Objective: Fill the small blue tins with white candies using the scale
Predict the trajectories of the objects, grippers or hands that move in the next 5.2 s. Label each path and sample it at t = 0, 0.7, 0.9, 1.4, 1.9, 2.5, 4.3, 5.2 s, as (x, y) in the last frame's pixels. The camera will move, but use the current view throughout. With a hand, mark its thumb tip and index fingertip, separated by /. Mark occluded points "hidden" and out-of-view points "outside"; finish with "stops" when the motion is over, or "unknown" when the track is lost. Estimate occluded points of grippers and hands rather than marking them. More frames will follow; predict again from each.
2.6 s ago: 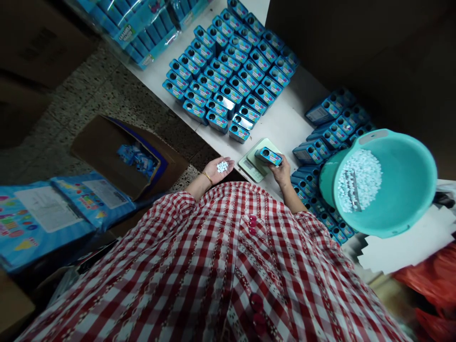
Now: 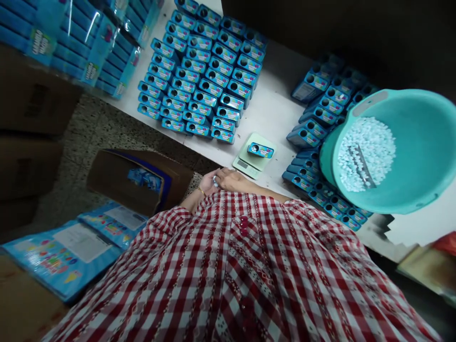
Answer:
small blue tin: (260, 150) (260, 150) (260, 150) (260, 150) (277, 86) (276, 56) stops
small blue tin: hidden hidden hidden hidden hidden (306, 69) (254, 148) (254, 148)
handful of white candies: (215, 181) (226, 168) (222, 171) (209, 168) (202, 164) (201, 163) (213, 183) (227, 161)
left hand: (221, 170)/(229, 167) (227, 159)/(233, 159) (221, 162)/(227, 161) (207, 160)/(212, 156) (200, 158)/(204, 152) (200, 156)/(204, 151) (220, 174)/(222, 172) (229, 153)/(236, 148)
right hand: (219, 179)/(218, 182) (253, 153)/(248, 151) (266, 149)/(260, 147) (266, 156)/(273, 140) (280, 100)/(284, 88) (306, 85)/(306, 81) (219, 182)/(217, 182) (257, 147)/(251, 145)

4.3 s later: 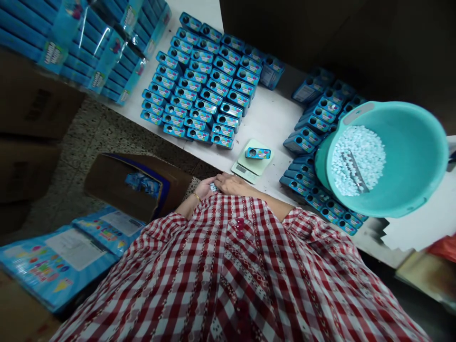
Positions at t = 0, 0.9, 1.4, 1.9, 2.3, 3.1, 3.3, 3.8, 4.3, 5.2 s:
handful of white candies: (212, 187) (226, 166) (218, 170) (216, 182) (233, 164) (209, 168) (213, 168) (211, 167) (216, 168) (234, 160)
left hand: (219, 178)/(221, 177) (228, 158)/(235, 153) (218, 162)/(226, 157) (222, 170)/(231, 167) (233, 154)/(242, 152) (210, 161)/(215, 154) (213, 161)/(219, 154) (212, 160)/(217, 153) (217, 161)/(222, 155) (235, 149)/(244, 147)
right hand: (218, 186)/(216, 186) (255, 153)/(250, 151) (249, 161)/(244, 157) (223, 182)/(219, 182) (250, 158)/(245, 156) (278, 149)/(277, 145) (268, 155)/(270, 144) (260, 159)/(263, 143) (263, 160)/(262, 150) (260, 165)/(255, 151)

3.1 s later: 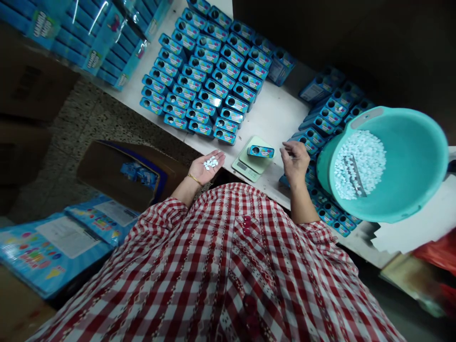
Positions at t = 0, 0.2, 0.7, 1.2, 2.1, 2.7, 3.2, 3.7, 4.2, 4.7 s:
small blue tin: (261, 151) (261, 151) (260, 148) (262, 150) (256, 152) (265, 146) (279, 80) (279, 75) stops
small blue tin: hidden hidden hidden hidden hidden hidden hidden (310, 88) (253, 151) (260, 152)
handful of white candies: (210, 163) (214, 163) (212, 162) (217, 163) (237, 157) (238, 154) (209, 163) (211, 161) (214, 163) (211, 167)
left hand: (211, 156)/(217, 149) (215, 157)/(221, 149) (214, 155)/(219, 149) (219, 157)/(224, 150) (238, 146)/(247, 144) (239, 144)/(247, 143) (210, 155)/(215, 150) (211, 154)/(216, 150) (215, 155)/(221, 152) (212, 160)/(218, 156)
right hand: (283, 149)/(282, 144) (271, 154)/(274, 143) (263, 158)/(267, 142) (265, 159)/(265, 148) (263, 163)/(259, 149) (269, 155)/(270, 143) (282, 89)/(288, 77) (314, 89)/(307, 90) (257, 157)/(255, 153) (292, 156)/(290, 151)

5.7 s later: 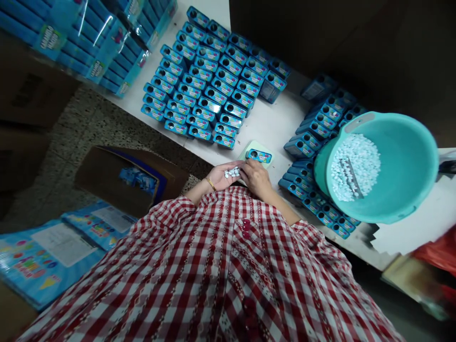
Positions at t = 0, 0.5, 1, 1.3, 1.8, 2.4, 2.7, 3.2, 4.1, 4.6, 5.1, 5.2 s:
small blue tin: (259, 156) (259, 155) (262, 145) (266, 99) stops
small blue tin: (317, 88) (317, 88) (317, 88) (317, 88) (307, 94) (253, 153) (257, 156) stops
handful of white candies: (232, 173) (221, 167) (202, 164) (197, 163) (201, 166) (212, 167) (209, 172) (211, 174) (236, 166) (231, 161) (217, 164) (216, 164)
left hand: (235, 166)/(243, 160) (222, 162)/(228, 154) (202, 158)/(206, 151) (199, 157)/(202, 149) (202, 160)/(205, 152) (214, 162)/(219, 154) (210, 165)/(217, 160) (211, 166)/(218, 161) (238, 156)/(247, 153) (230, 154)/(238, 151) (217, 160)/(222, 153) (218, 163)/(221, 153)
right hand: (238, 171)/(237, 169) (263, 158)/(266, 146) (266, 150)/(266, 141) (273, 107)/(276, 96) (311, 90)/(306, 95) (257, 159)/(256, 153) (283, 157)/(280, 155) (286, 159)/(283, 155) (244, 166)/(238, 163) (255, 156)/(250, 152) (276, 153)/(271, 150) (281, 152)/(276, 149)

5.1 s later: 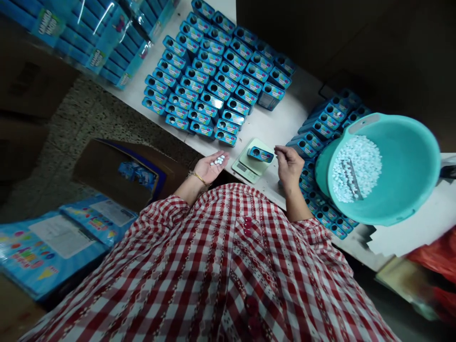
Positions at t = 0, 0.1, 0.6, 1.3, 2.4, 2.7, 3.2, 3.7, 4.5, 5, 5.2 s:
small blue tin: (260, 154) (260, 154) (261, 154) (260, 154) (267, 103) stops
small blue tin: hidden hidden hidden hidden (295, 140) (295, 147) (257, 151) (261, 153) (261, 153) (262, 146) (262, 122)
handful of white candies: (218, 161) (218, 161) (226, 159) (230, 157) (199, 158) (210, 154) (218, 164) (223, 180) (219, 176) (216, 173) (212, 172)
left hand: (218, 157)/(223, 149) (219, 159)/(222, 150) (228, 162)/(230, 151) (231, 158)/(234, 151) (200, 158)/(202, 150) (211, 155)/(212, 148) (220, 164)/(222, 156) (227, 169)/(239, 170) (228, 173)/(236, 173) (218, 165)/(222, 164) (213, 164)/(217, 163)
right hand: (279, 151)/(273, 149) (283, 151)/(278, 148) (265, 160)/(266, 151) (266, 152)/(263, 149) (291, 136)/(296, 127) (300, 152)/(298, 151) (260, 158)/(257, 153) (226, 185)/(223, 183) (224, 187)/(220, 188) (267, 151)/(268, 140) (265, 128)/(266, 118)

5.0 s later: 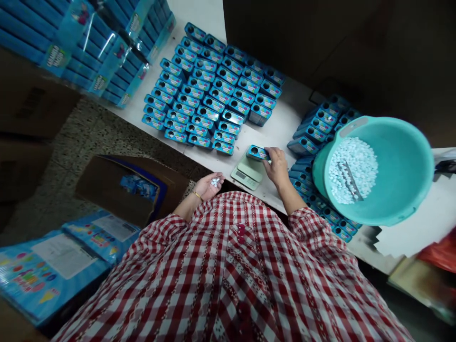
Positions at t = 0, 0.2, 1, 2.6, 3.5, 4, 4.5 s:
small blue tin: (259, 153) (257, 130) (255, 123) stops
small blue tin: hidden hidden (264, 160) (260, 166) (250, 133) stops
small blue tin: hidden hidden hidden hidden (304, 135) (265, 166) (270, 171)
handful of white candies: (215, 182) (211, 182) (215, 182) (215, 178) (224, 178) (229, 178) (220, 175)
pale green digital scale: (249, 170) (249, 170) (249, 170) (249, 170) (258, 173) (263, 175) (263, 175)
right hand: (264, 158)/(264, 148) (260, 136)/(261, 127) (272, 164)/(268, 162) (266, 171)/(265, 161) (307, 136)/(305, 133) (267, 172)/(265, 169) (290, 178)/(290, 170)

